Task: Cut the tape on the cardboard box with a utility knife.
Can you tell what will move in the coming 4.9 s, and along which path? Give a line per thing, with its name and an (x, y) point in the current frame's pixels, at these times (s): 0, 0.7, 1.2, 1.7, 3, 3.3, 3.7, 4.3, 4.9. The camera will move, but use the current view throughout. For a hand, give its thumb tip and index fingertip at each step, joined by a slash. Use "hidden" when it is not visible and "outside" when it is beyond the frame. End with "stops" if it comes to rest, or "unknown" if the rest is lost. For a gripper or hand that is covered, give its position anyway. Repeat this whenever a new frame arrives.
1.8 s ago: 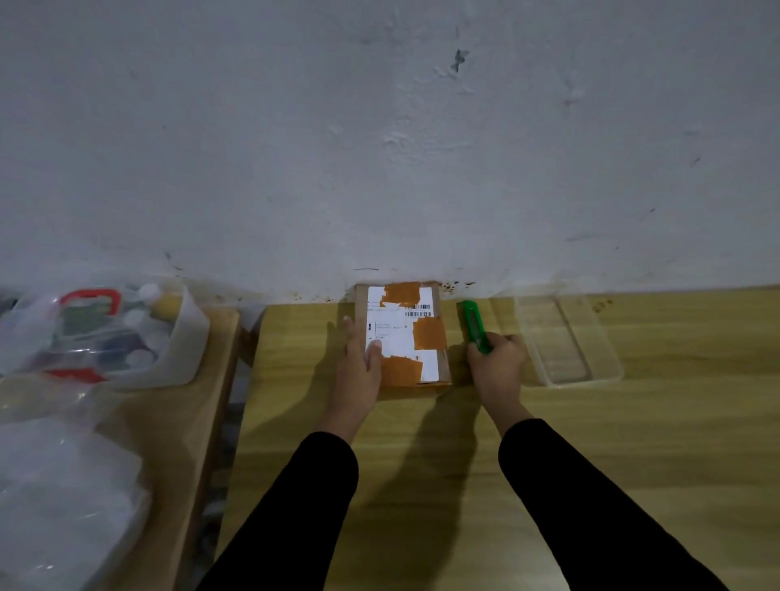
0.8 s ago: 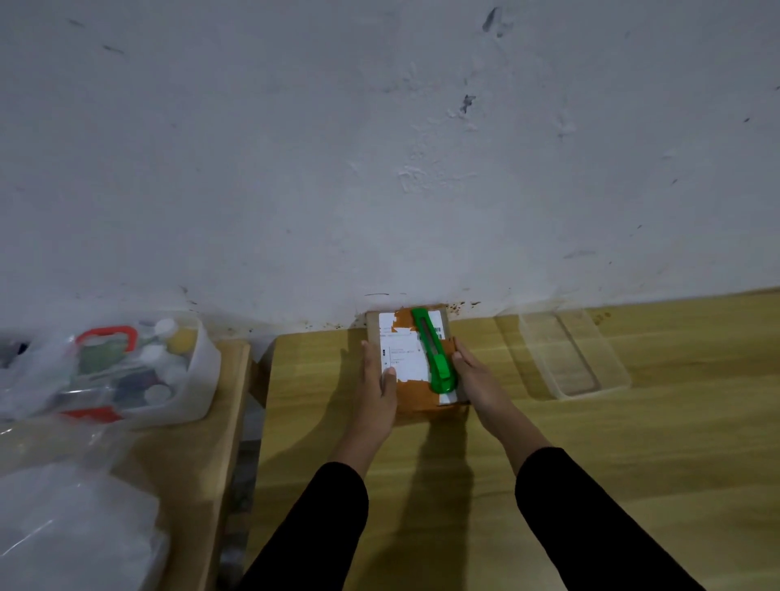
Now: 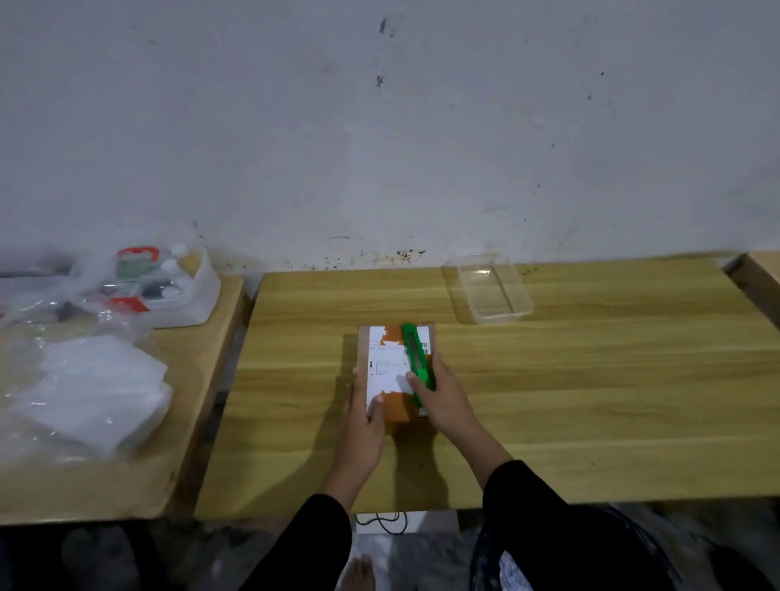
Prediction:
cardboard box with label and orange tape: (396, 372) (384, 364) (375, 356) (372, 350) (374, 354) (375, 355) (381, 358) (394, 351) (394, 351)
green utility knife: (417, 358) (430, 356) (426, 343) (430, 329) (451, 354) (474, 361) (452, 337) (460, 341) (446, 338)
left hand: (382, 391)/(359, 363) (346, 363)/(338, 341) (339, 356)/(320, 336) (338, 350)/(315, 331) (336, 353)/(314, 335) (338, 353)/(317, 335) (370, 345)/(359, 313) (389, 358)/(356, 333) (388, 356)/(355, 333)
right hand: (405, 371)/(431, 350) (434, 373)/(435, 354) (434, 364)/(429, 332) (439, 335)/(433, 320) (466, 358)/(452, 353) (486, 367)/(479, 348) (462, 344)/(459, 325) (469, 345)/(466, 329) (455, 342)/(452, 342)

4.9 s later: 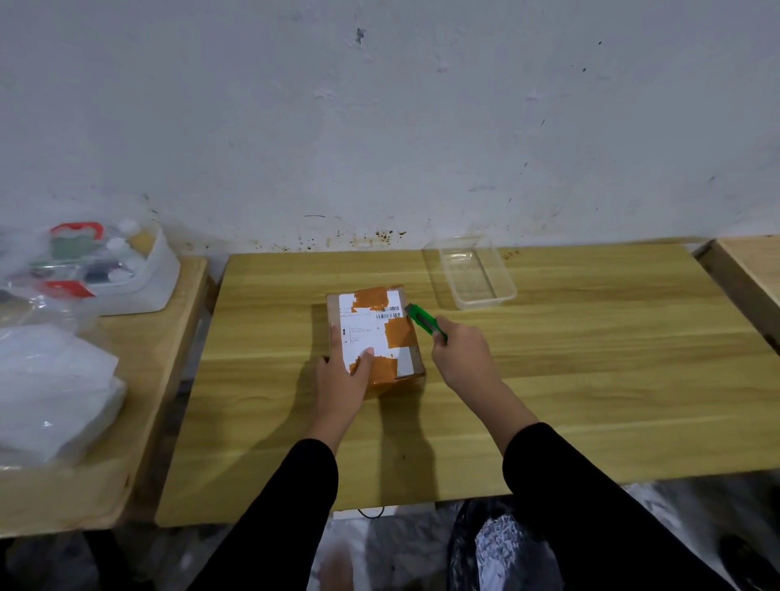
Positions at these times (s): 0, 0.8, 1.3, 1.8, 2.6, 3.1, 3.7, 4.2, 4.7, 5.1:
cardboard box with label and orange tape: (375, 339) (374, 339) (375, 338) (374, 339) (383, 341) (377, 344) (381, 343) (355, 332) (365, 348) (366, 349)
green utility knife: (430, 324) (433, 328) (431, 333) (431, 330) (446, 349) (453, 374) (446, 313) (446, 318) (435, 337) (431, 336)
left hand: (369, 344)/(333, 319) (369, 345)/(333, 320) (368, 345)/(333, 321) (369, 345)/(333, 320) (376, 347)/(341, 321) (370, 346)/(335, 322) (392, 309)/(381, 277) (337, 309)/(303, 290) (352, 357)/(309, 332) (353, 356)/(310, 335)
right hand: (441, 329)/(436, 328) (441, 334)/(439, 322) (435, 340)/(429, 317) (439, 338)/(436, 314) (458, 355)/(442, 356) (467, 383)/(450, 359) (453, 322)/(450, 303) (453, 325)/(448, 306) (442, 340)/(435, 321) (444, 339)/(436, 340)

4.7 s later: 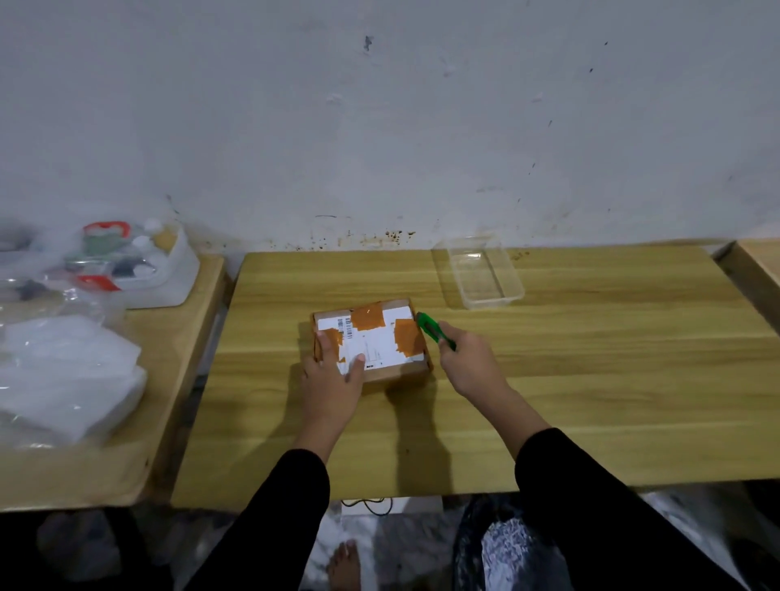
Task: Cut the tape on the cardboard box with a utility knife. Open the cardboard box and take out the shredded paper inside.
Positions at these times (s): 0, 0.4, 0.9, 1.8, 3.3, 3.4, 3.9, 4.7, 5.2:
cardboard box with label and orange tape: (370, 342) (371, 344) (371, 345) (360, 347) (349, 306) (348, 306) (343, 304) (358, 360) (355, 362)
green utility knife: (438, 333) (434, 331) (443, 363) (458, 339) (415, 267) (416, 267) (419, 273) stops
left hand: (358, 351)/(317, 327) (359, 350)/(318, 330) (359, 349)/(318, 329) (323, 351)/(301, 333) (314, 274)/(312, 259) (314, 273)/(312, 259) (309, 283)/(298, 267) (301, 364)/(293, 349) (304, 378)/(296, 358)
right hand: (445, 336)/(439, 318) (447, 335)/(439, 337) (459, 376)/(446, 357) (461, 348)/(464, 324) (413, 272)/(422, 261) (414, 272)/(423, 264) (370, 253)/(363, 245) (413, 371)/(422, 372) (393, 372)/(389, 371)

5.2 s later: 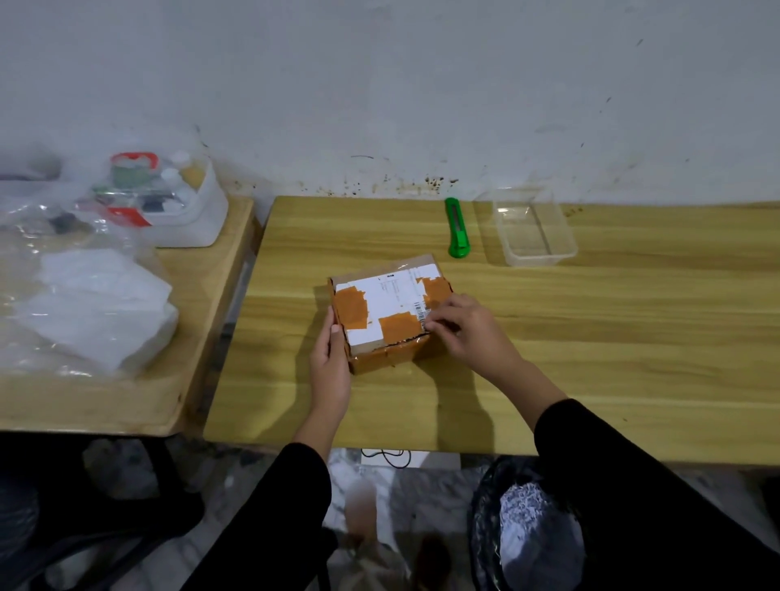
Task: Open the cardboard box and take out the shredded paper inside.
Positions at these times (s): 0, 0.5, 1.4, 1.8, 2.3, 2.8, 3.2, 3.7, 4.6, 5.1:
cardboard box with label and orange tape: (391, 312) (400, 305) (405, 299) (404, 298) (408, 305) stops
bunch of white shredded paper: hidden (401, 306) (401, 306) (401, 306) (405, 309) (403, 313) (403, 318) (411, 310) (444, 266) (584, 343)
left hand: (336, 325)/(328, 305) (341, 324)/(334, 305) (341, 312)/(335, 291) (355, 292)/(346, 263) (398, 342)/(384, 270) (393, 341)/(388, 295) (401, 341)/(392, 305) (403, 325)/(398, 291) (443, 294)/(431, 238) (562, 370)/(576, 307)
right hand: (430, 325)/(426, 325) (425, 211)/(421, 212) (428, 244)/(446, 209) (441, 254)/(445, 227) (417, 336)/(406, 268) (406, 330)/(409, 286) (400, 333)/(410, 296) (411, 330)/(422, 291) (443, 288)/(453, 233) (584, 361)/(596, 319)

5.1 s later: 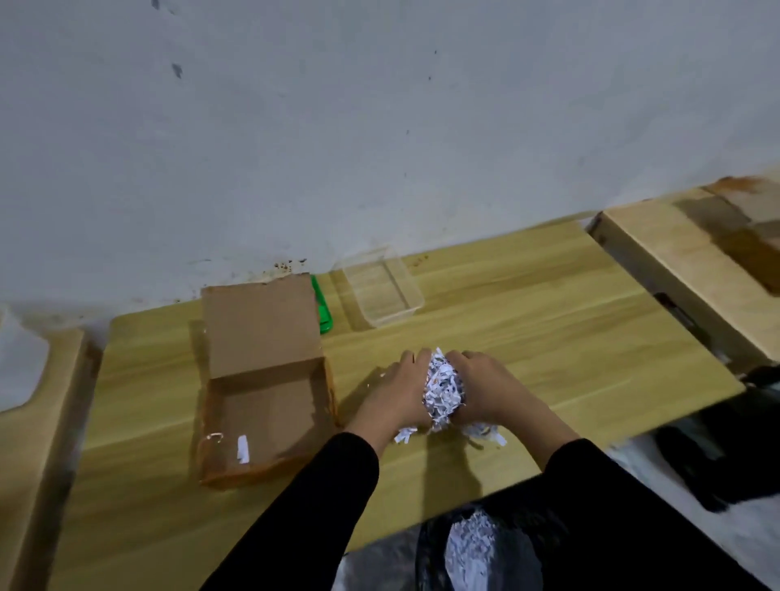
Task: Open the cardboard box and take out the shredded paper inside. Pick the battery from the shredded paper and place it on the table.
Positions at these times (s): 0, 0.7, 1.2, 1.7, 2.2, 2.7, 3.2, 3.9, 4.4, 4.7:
cardboard box with label and orange tape: (268, 412) (268, 412) (268, 412) (280, 406) (286, 406) (289, 407) (288, 407) (271, 411) stops
bunch of white shredded paper: (442, 391) (451, 389) (444, 398) (444, 398) (444, 398) (444, 398) (444, 398) (463, 393) (467, 385) (463, 382)
small white paper scrap: (243, 450) (243, 450) (243, 450) (243, 450) (231, 438) (224, 449) (265, 397) hidden hidden hidden
left hand: (432, 423)/(429, 358) (439, 410)/(441, 340) (386, 354)/(378, 326) (202, 406)/(200, 392) (208, 414)/(213, 395) (204, 411)/(210, 393) (204, 407)/(210, 393) (450, 372)/(454, 350) (451, 367)/(450, 339) (411, 359)/(414, 338)
right hand: (445, 409)/(448, 364) (457, 411)/(462, 357) (413, 358)/(408, 334) (257, 449)/(249, 422) (230, 454)/(229, 436) (225, 427)/(218, 429) (272, 379)/(266, 385) (485, 374)/(484, 368) (463, 368)/(457, 355) (499, 352)/(493, 348)

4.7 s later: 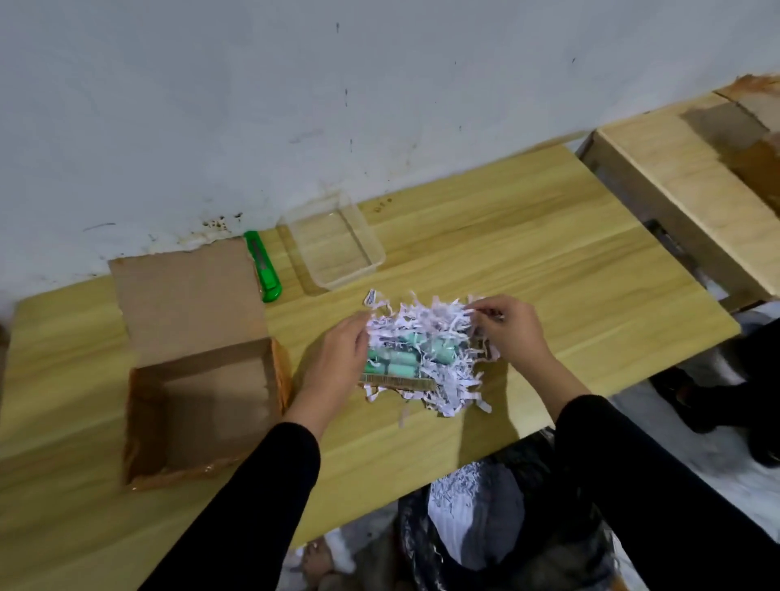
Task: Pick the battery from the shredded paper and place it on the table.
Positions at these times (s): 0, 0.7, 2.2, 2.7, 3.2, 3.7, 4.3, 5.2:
mint-green battery pack on a card: (395, 368) (395, 368) (396, 365) (396, 358) (411, 336) (417, 281) (407, 227) (387, 226)
mint-green battery pack: (433, 347) (433, 347) (433, 347) (433, 347) (433, 347) (433, 347) (433, 347) (449, 332)
left hand: (370, 329)/(373, 303) (352, 327)/(358, 311) (347, 341)/(347, 324) (353, 348)/(349, 324) (361, 364)/(351, 329) (363, 359)/(349, 327) stops
right hand: (471, 312)/(465, 306) (480, 313)/(469, 302) (414, 341)/(410, 331) (390, 377)/(400, 335) (396, 355)/(415, 320) (409, 296)/(428, 258) (396, 235)/(420, 230) (451, 322)/(452, 316)

